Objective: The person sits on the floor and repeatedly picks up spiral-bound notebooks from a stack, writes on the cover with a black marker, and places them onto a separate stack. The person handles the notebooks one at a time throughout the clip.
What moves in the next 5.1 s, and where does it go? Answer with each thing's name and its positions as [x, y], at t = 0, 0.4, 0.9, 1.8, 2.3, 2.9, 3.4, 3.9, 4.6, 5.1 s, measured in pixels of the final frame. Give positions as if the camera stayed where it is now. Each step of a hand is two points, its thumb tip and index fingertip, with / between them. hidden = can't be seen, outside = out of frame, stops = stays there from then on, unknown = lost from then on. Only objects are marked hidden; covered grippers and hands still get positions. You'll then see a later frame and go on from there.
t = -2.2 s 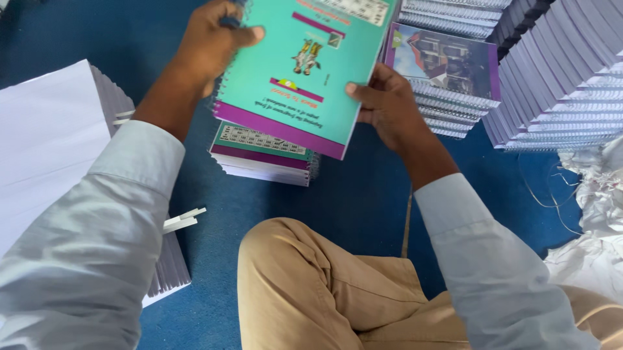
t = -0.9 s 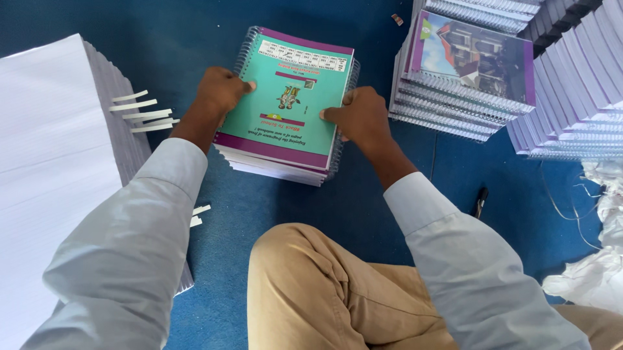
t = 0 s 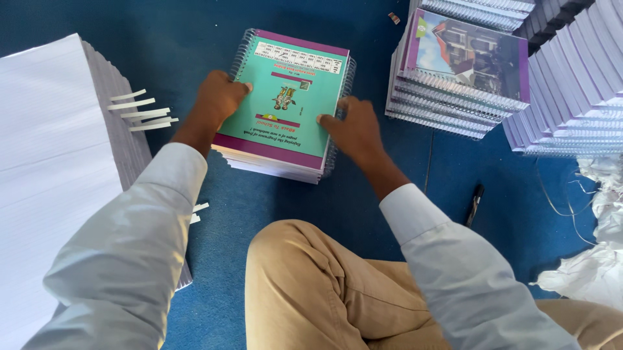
light blue spiral notebook with house picture: [467, 58] [467, 58] [467, 58] [467, 58] [467, 58] [471, 55] [467, 58] [472, 57] [505, 53] [461, 138]
black marker: [474, 206] [474, 206] [474, 206] [449, 207] [473, 207] [512, 216] stops
left hand: [250, 86]/[234, 87] [248, 87]/[223, 69] [244, 83]/[220, 54] [373, 176]/[372, 160] [367, 177]/[365, 161] [376, 175]/[374, 159] [385, 181]/[381, 166] [387, 184]/[384, 167] [387, 168]/[382, 157] [387, 163]/[386, 147]
right hand: [321, 120]/[338, 109] [323, 116]/[342, 99] [332, 120]/[346, 105] [435, 208]/[449, 225] [461, 214]/[469, 215] [451, 132]/[465, 112] [449, 121]/[452, 96] [458, 98]/[460, 90] [492, 91]/[512, 82] [467, 153]/[466, 145]

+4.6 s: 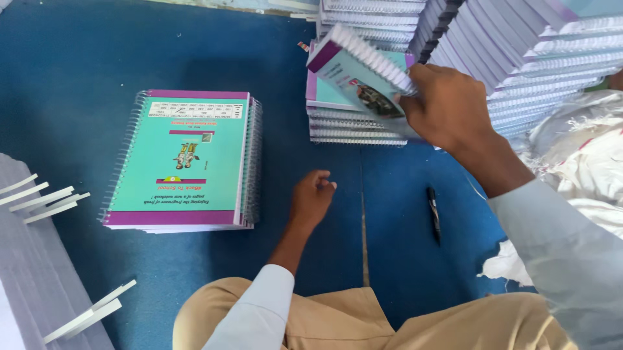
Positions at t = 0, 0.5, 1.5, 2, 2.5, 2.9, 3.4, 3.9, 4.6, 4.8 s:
light blue spiral notebook with house picture: [365, 83] [367, 155] [344, 197] stops
black marker: [434, 215] [434, 215] [434, 215] [427, 204] [430, 188] [407, 222] [397, 226] [394, 226] [413, 202] [411, 199]
left hand: [335, 184]/[329, 174] [331, 181]/[329, 165] [317, 204]/[314, 197] [319, 203]/[318, 200] [321, 207]/[311, 200] stops
right hand: [400, 99]/[415, 88] [399, 157]/[398, 149] [369, 198]/[381, 181] [407, 209]/[426, 212] [413, 190]/[417, 196] [386, 208]/[372, 202] [365, 220]/[362, 216] [363, 220]/[361, 218] [390, 201]/[383, 213] [395, 200]/[395, 216]

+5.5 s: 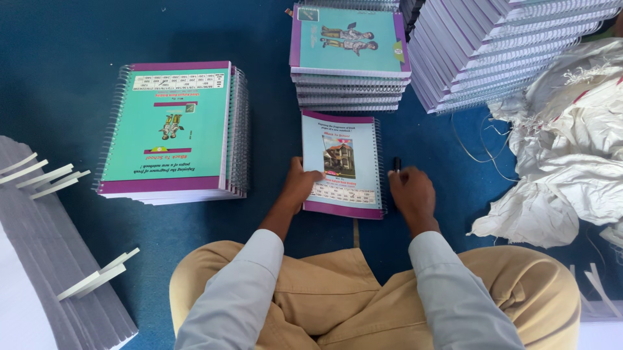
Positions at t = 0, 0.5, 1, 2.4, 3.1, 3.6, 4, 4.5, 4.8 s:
light blue spiral notebook with house picture: [343, 164] [336, 154] [271, 106] [161, 118] [175, 117] [169, 116] [155, 122] stops
black marker: [397, 173] [386, 183] stops
left hand: [322, 174]/[309, 161] [318, 165]/[309, 147] [251, 121]/[238, 93] [163, 127]/[152, 116] [173, 130]/[135, 107] [168, 125]/[140, 105] [110, 108]/[60, 119] [159, 173]/[187, 152] [163, 162]/[188, 149]
right hand: [391, 174]/[399, 179] [373, 166]/[370, 174] [335, 120]/[334, 117] [244, 111]/[257, 129] [247, 112]/[264, 126] [255, 99]/[262, 123] [288, 103]/[290, 119] [280, 107]/[285, 121] [279, 109]/[286, 119]

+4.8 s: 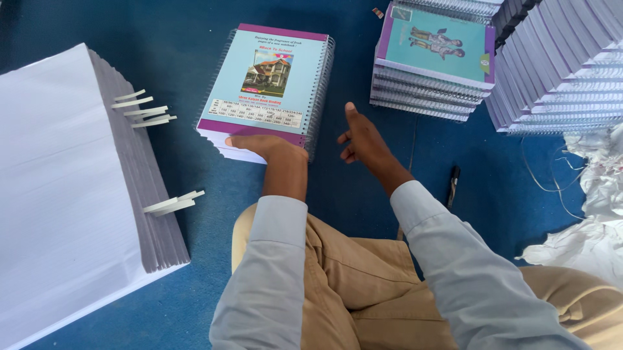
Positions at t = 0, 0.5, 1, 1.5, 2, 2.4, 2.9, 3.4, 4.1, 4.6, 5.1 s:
teal spiral notebook: [436, 44] [436, 44] [436, 44] [436, 44] [438, 54] [439, 55] [439, 54] [437, 57] [444, 62] [498, 56] [434, 144]
left hand: [233, 131]/[254, 126] [232, 142]/[255, 135] [340, 152]/[344, 155] [368, 91]/[349, 68] [383, 100]/[370, 73] [376, 80]/[369, 70] [363, 63]/[361, 64] [367, 64]/[363, 58] [390, 101]/[388, 98] [382, 128]/[365, 112] [375, 156]/[370, 146]
right hand: [350, 104]/[350, 116] [360, 105]/[359, 116] [402, 114]/[395, 129] [478, 101]/[474, 114] [471, 96]/[472, 113] [468, 98]/[475, 108] [461, 103]/[471, 113] [448, 104]/[474, 79] [434, 104]/[436, 88] [479, 94]/[482, 76] [454, 136]/[454, 129]

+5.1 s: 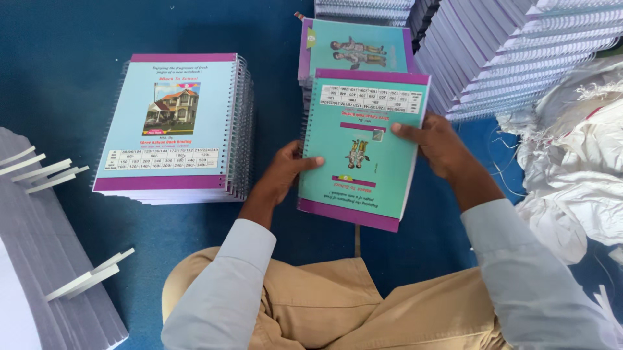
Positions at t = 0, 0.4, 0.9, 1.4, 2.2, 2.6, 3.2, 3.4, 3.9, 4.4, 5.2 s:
teal spiral notebook: [363, 148] [341, 166] [333, 174] [333, 171] [336, 165] [337, 166] [334, 183] [335, 185] [338, 189] stops
black marker: [399, 202] [399, 202] [399, 202] [399, 202] [400, 191] [406, 155] [373, 155] [371, 153] [330, 148] [320, 150] [316, 148]
left hand: [322, 159]/[317, 149] [312, 170]/[300, 167] [309, 180]/[296, 178] [308, 178]/[296, 177] [310, 174]/[293, 172] [311, 176]/[293, 173] [307, 197]/[296, 191] [307, 200]/[294, 192] [310, 204]/[298, 196] stops
right hand: [394, 127]/[394, 119] [367, 144]/[371, 139] [357, 166]/[368, 148] [359, 167]/[365, 160] [392, 188]/[406, 199] [402, 152]/[400, 162] [378, 153]/[370, 148] [367, 152]/[366, 148] [339, 151]/[336, 148] stops

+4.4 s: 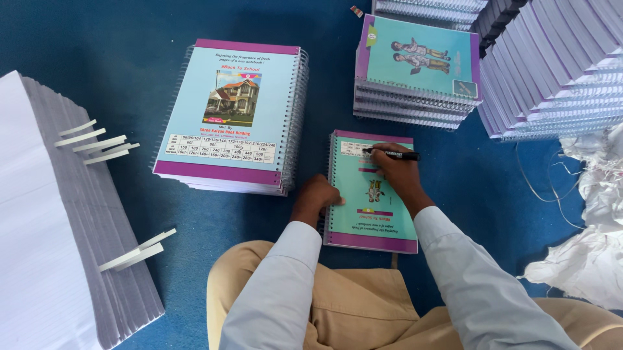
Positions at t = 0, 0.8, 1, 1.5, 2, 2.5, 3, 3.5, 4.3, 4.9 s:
teal spiral notebook: [373, 190] [373, 189] [373, 189] [371, 181] [369, 180] [378, 168] [393, 125] [284, 67] [243, 85] [244, 89]
black marker: [391, 154] [394, 152] [425, 144] [463, 180] [457, 187] [450, 190] stops
left hand: [343, 201]/[329, 192] [344, 201]/[331, 193] [344, 200]/[329, 187] [343, 188]/[326, 179] [343, 181]/[332, 165] [352, 172]/[347, 148] [356, 134]/[350, 103] [235, 65]/[235, 41] [202, 91]/[193, 72] [204, 92]/[189, 69]
right hand: [375, 152]/[373, 148] [379, 150]/[376, 147] [409, 135]/[400, 142] [439, 169]/[450, 188] [437, 169]/[452, 171] [404, 168]/[411, 179] [431, 151]/[413, 142] [330, 97]/[331, 89] [286, 103]/[295, 96] [297, 103]/[309, 98]

